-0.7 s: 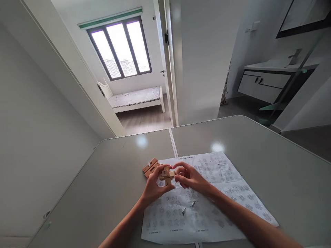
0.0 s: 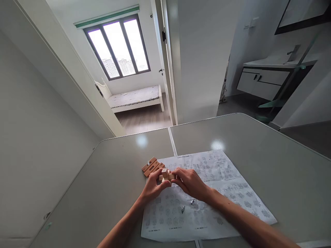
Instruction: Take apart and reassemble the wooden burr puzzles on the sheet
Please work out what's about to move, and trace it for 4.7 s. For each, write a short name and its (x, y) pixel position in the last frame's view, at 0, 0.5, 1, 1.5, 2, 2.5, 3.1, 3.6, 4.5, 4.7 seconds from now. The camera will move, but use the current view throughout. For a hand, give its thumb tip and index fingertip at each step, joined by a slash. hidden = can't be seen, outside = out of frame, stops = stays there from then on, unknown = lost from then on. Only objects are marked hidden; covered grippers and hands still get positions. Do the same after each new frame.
left hand: (170, 180)/(170, 177) (165, 177)/(172, 180) (168, 180)/(173, 183) (168, 179)/(174, 181) (167, 178)/(173, 181) (163, 174)/(170, 182) (165, 176)/(171, 178) (165, 176)/(170, 179) (165, 178)/(168, 182) (166, 179)/(170, 182)
right hand: (172, 180)/(171, 178) (171, 182)/(171, 180) (169, 192)/(165, 173) (169, 188)/(165, 174) (169, 189)/(165, 174) (168, 189)/(166, 172) (172, 179)/(170, 176) (172, 180)/(169, 177) (172, 181)/(168, 178) (169, 189)/(166, 174)

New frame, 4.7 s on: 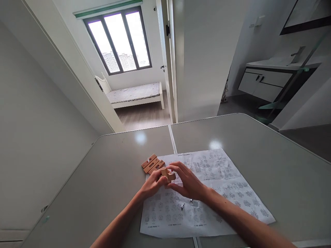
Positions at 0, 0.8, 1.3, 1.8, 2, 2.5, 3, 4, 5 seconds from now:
left hand: (166, 176)/(170, 179) (164, 172)/(170, 176) (160, 168)/(168, 176) (169, 183)/(169, 169) (170, 182)/(169, 169) (170, 181)/(170, 168) (170, 181)/(170, 167) (173, 186)/(172, 168) (175, 186)/(173, 168)
right hand: (169, 186)/(166, 171) (168, 188)/(167, 169) (171, 180)/(175, 161) (173, 167)/(177, 157) (174, 166)/(179, 157) (172, 176)/(174, 164) (172, 175)/(173, 173) stops

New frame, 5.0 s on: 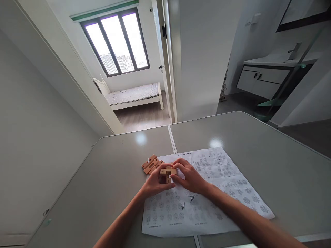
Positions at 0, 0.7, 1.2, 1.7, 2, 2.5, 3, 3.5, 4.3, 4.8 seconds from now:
left hand: (175, 186)/(173, 168) (176, 186)/(174, 170) (175, 179)/(171, 164) (175, 180)/(170, 164) (175, 180)/(171, 165) (176, 181)/(172, 164) (177, 182)/(173, 162) (177, 182)/(174, 164) (174, 179)/(170, 164) (165, 174)/(169, 164)
right hand: (172, 175)/(172, 172) (177, 162)/(180, 173) (182, 157)/(188, 165) (176, 164)/(179, 158) (178, 165)/(177, 160) (178, 166)/(176, 163) (177, 169)/(171, 164) (176, 170)/(171, 166) (175, 171)/(168, 170) (179, 169)/(173, 170)

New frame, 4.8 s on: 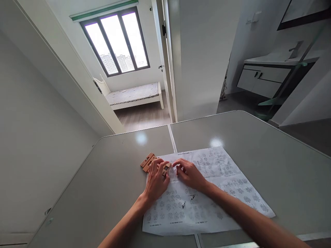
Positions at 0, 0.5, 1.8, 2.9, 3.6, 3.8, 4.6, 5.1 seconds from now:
left hand: (165, 174)/(169, 163) (171, 178)/(178, 166) (171, 177)/(177, 167) (171, 176)/(178, 167) (171, 176)/(178, 167) (171, 176)/(177, 167) (150, 159)/(148, 153) (156, 163)/(154, 156)
right hand: (179, 169)/(173, 169) (178, 175)/(175, 180) (177, 175)/(174, 180) (177, 176)/(175, 180) (178, 176)/(175, 180) (177, 175)/(175, 180) stops

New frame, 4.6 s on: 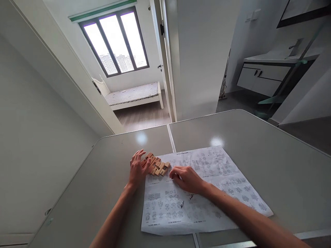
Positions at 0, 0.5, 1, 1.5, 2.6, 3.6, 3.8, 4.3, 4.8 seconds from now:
left hand: (149, 159)/(147, 153) (155, 163)/(152, 156) (155, 164)/(152, 155) (156, 164)/(149, 154) (155, 163)/(150, 155) (152, 161)/(146, 158) stops

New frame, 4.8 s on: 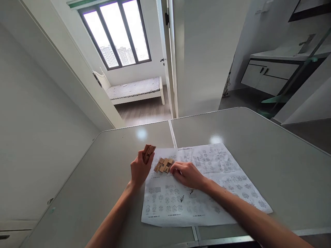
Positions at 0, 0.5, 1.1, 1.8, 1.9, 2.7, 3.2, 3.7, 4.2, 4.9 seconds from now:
brown slotted wooden puzzle pieces: (148, 153) (136, 150) (159, 158) (167, 166) (167, 166) (161, 156) stops
left hand: (152, 155)/(147, 155) (142, 151)/(138, 156) (159, 159)/(160, 164) (171, 170)/(168, 165) (169, 169)/(168, 165) (159, 157)/(163, 155) (159, 156)/(161, 153) (159, 156)/(163, 155) (158, 156)/(162, 154) (160, 159)/(161, 152)
right hand: (176, 171)/(172, 176) (176, 171)/(172, 175) (174, 172)/(170, 173) (172, 166)/(175, 171) (172, 165)/(175, 170) (176, 159)/(172, 154) (174, 161)/(171, 160) (176, 158)/(172, 159) stops

